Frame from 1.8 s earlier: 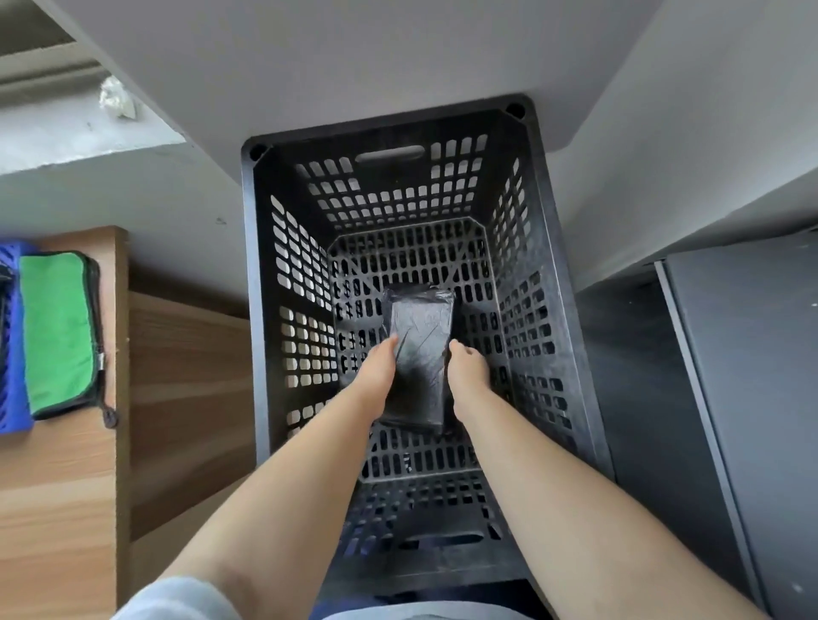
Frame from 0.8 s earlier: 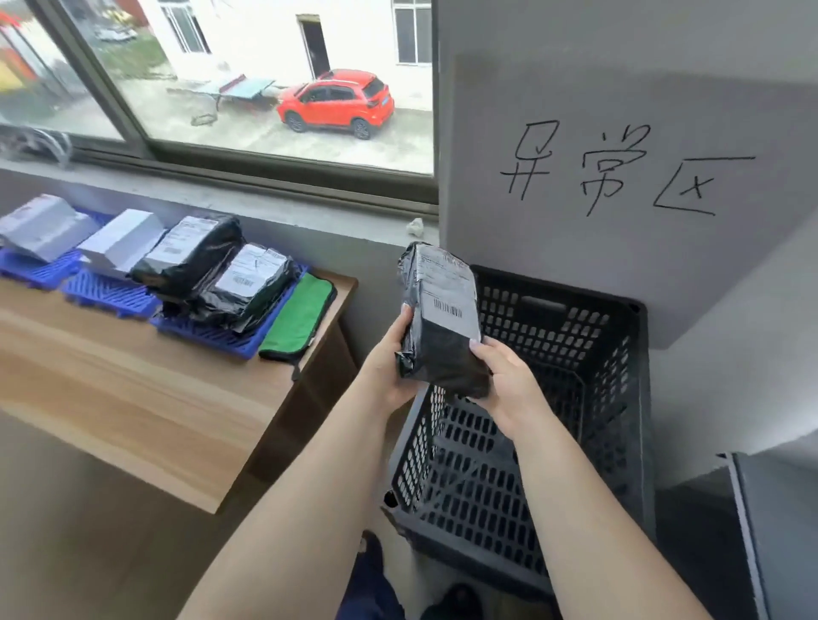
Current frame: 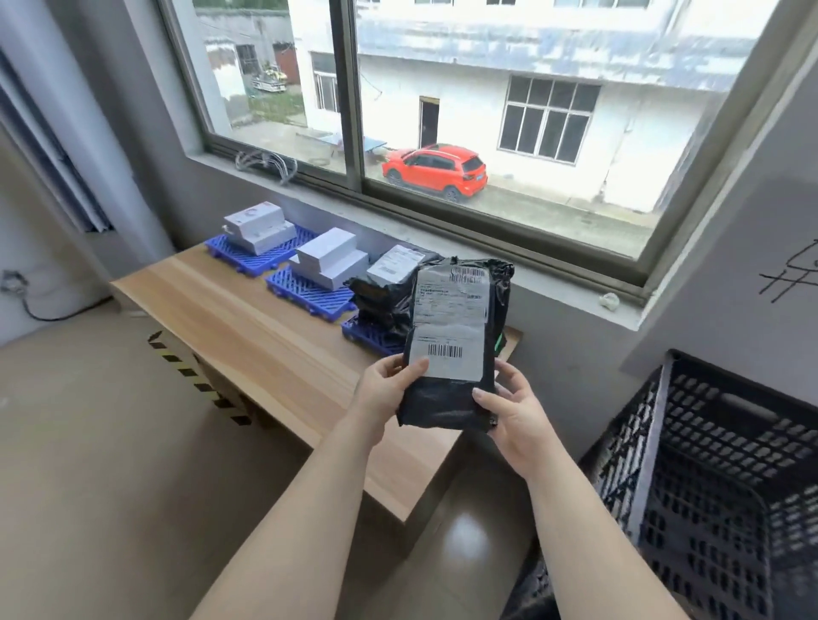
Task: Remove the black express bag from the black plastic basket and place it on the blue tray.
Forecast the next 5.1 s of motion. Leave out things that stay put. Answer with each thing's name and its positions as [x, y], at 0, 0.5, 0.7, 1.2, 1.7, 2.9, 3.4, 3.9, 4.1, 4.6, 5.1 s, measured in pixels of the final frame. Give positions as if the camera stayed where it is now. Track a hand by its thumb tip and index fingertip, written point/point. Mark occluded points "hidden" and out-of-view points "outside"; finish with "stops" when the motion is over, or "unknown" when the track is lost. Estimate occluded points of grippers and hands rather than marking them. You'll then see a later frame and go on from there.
black express bag with white label: [454, 343] [363, 327] [359, 324] [374, 284] [420, 277] [437, 308] stops
left hand: [426, 361]/[424, 361] [310, 351]/[317, 343] [304, 340]/[313, 328] [332, 290]/[335, 285] [369, 268]/[379, 265] [410, 281]/[414, 287] [400, 280]/[412, 270] [400, 338]/[427, 322] [412, 366]/[443, 350] [490, 521]/[538, 493] outside/[673, 594]
right hand: [471, 397]/[482, 364] [363, 367]/[373, 338] [355, 355]/[364, 331] [374, 297]/[382, 281] [408, 283]/[418, 271] [427, 310]/[442, 303] [417, 301]/[433, 284] [408, 360]/[438, 341] [418, 393]/[452, 377] [498, 570]/[558, 554] outside

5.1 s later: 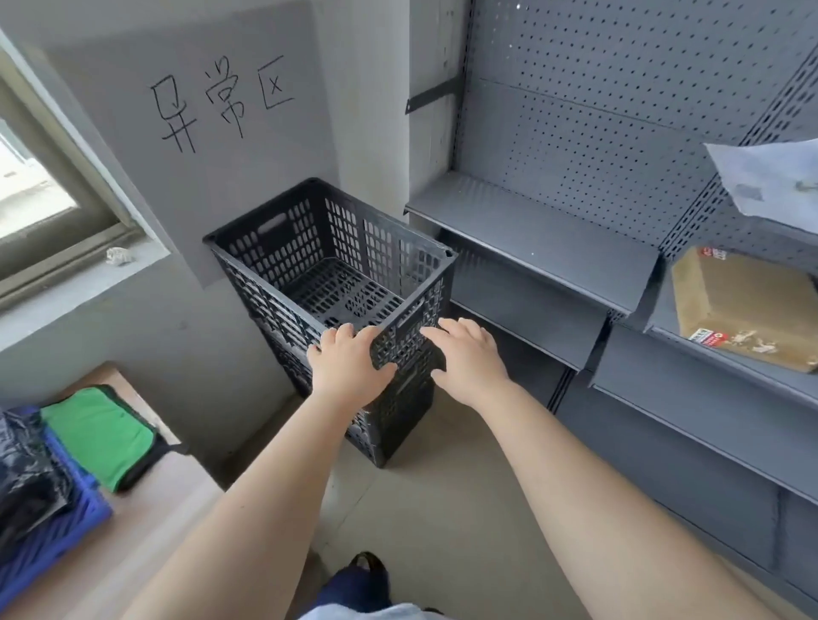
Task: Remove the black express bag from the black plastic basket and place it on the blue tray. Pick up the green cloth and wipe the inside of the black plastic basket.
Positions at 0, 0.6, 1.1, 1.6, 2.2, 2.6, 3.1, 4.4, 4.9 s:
black plastic basket: [335, 281] [335, 281] [335, 281] [343, 282] [343, 283] [323, 313] [243, 357] outside outside
left hand: [395, 360]/[374, 323] [323, 289]/[303, 272] [304, 274]/[274, 259] [278, 268]/[264, 293] [247, 271]/[273, 281] [174, 287]/[227, 325] outside/[22, 418] unknown
right hand: [435, 364]/[424, 322] [394, 277]/[382, 251] [386, 239]/[370, 217] [383, 216]/[382, 213] [383, 211]/[381, 202] [350, 215]/[349, 210] [260, 211]/[260, 201] outside outside

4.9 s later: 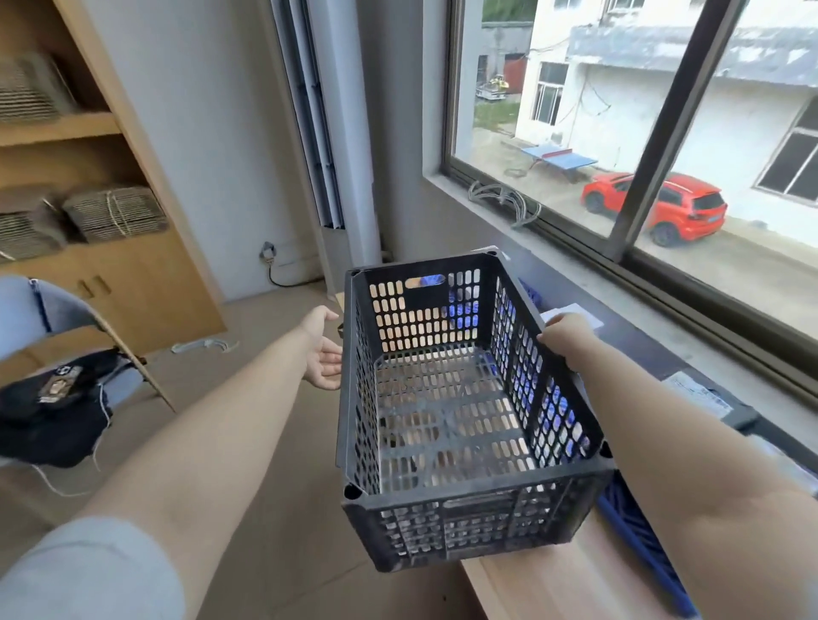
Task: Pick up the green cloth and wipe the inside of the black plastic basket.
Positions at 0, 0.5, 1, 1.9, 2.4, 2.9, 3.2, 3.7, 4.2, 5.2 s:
green cloth with black trim: [786, 607] [786, 607] [786, 607] [786, 607] [786, 607] [786, 607] [786, 607] [786, 607] [786, 607] outside
left hand: [342, 320]/[349, 356] [341, 323]/[341, 366] [341, 330]/[337, 372] [407, 335]/[398, 307] [473, 347]/[479, 308] [628, 410]/[656, 361] [739, 536]/[771, 491] outside outside outside
right hand: [543, 336]/[544, 336] [539, 326]/[538, 323] [530, 326]/[536, 325] [479, 345]/[479, 299] [516, 360]/[511, 318] [654, 440]/[687, 398] [768, 588]/[804, 545] outside outside outside

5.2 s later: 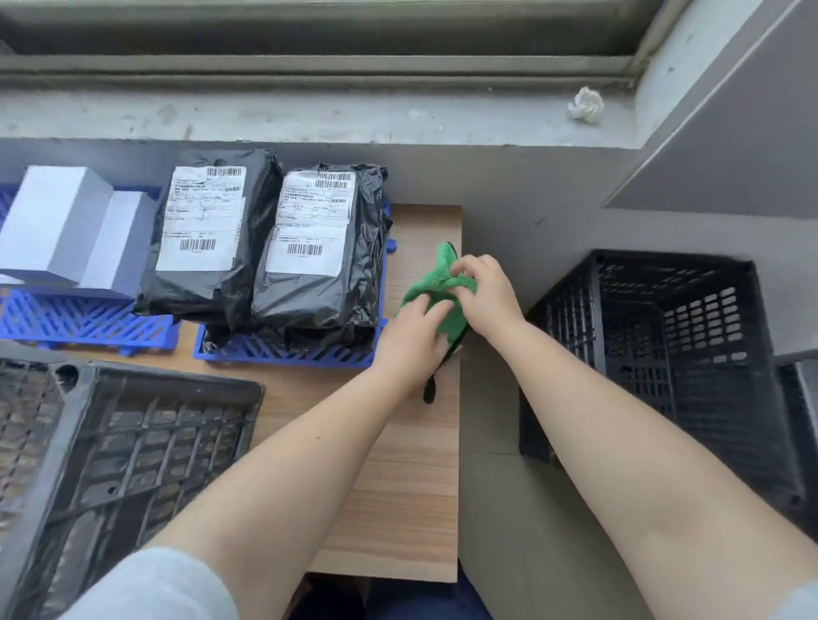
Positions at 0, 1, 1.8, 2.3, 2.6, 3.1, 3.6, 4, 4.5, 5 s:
green cloth with black trim: [441, 300] [167, 336] outside outside outside outside outside outside outside outside
left hand: [439, 332]/[447, 303] outside outside outside outside outside outside outside outside outside
right hand: [458, 287]/[450, 278] [18, 320]/[200, 266] outside outside outside outside outside outside outside outside

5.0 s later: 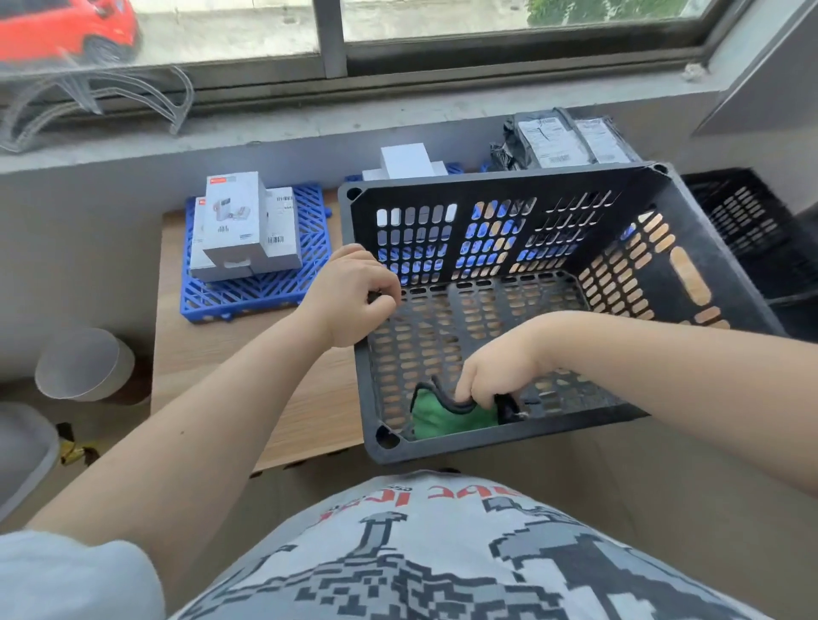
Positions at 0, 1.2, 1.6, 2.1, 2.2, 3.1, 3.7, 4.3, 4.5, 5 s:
green cloth with black trim: [450, 412] [440, 417] [429, 420] [429, 413] [432, 409] [467, 418] [499, 407] [527, 401] [522, 400] [584, 391]
left hand: [387, 292]/[394, 304] [387, 292]/[392, 306] [400, 314]/[414, 312] [419, 326]/[430, 315] [419, 327]/[431, 316] [416, 326]/[427, 309] [436, 315]/[430, 312] [462, 338]/[461, 324] [521, 366]/[511, 345] [527, 348]/[512, 337]
right hand: [486, 400]/[471, 417] [412, 419]/[421, 407] [423, 422]/[434, 432] [451, 414]/[461, 409] [468, 408]/[480, 406] [511, 423]/[486, 440] [502, 405]/[455, 423] [554, 403]/[517, 417] [557, 394]/[520, 415] [579, 392]/[555, 412]

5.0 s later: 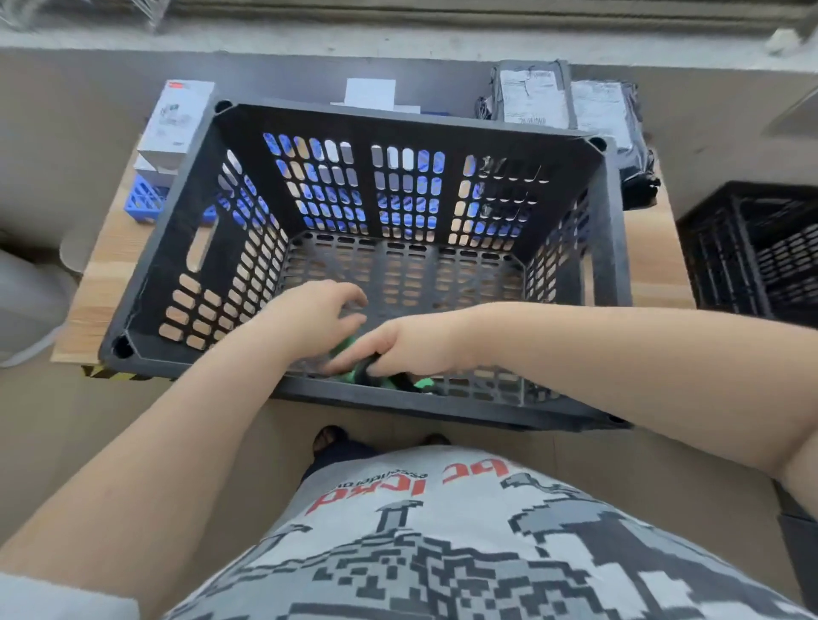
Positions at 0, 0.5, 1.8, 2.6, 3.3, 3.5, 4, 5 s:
green cloth with black trim: [377, 371] [375, 378] [369, 376] [404, 388] [490, 394] [479, 359] [532, 391] [513, 391]
left hand: [362, 315]/[364, 302] [343, 300]/[355, 298] [353, 325]/[361, 319] [345, 320]/[353, 314] [413, 351]/[406, 334] [460, 424]/[459, 381] [443, 396]/[468, 381] [480, 420]/[466, 381]
right hand: [374, 371]/[325, 381] [339, 366]/[346, 366] [381, 390]/[368, 393] [421, 381]/[400, 392] [485, 366]/[466, 387] [487, 351]/[481, 359] [555, 371]/[525, 397] [534, 395]/[542, 396]

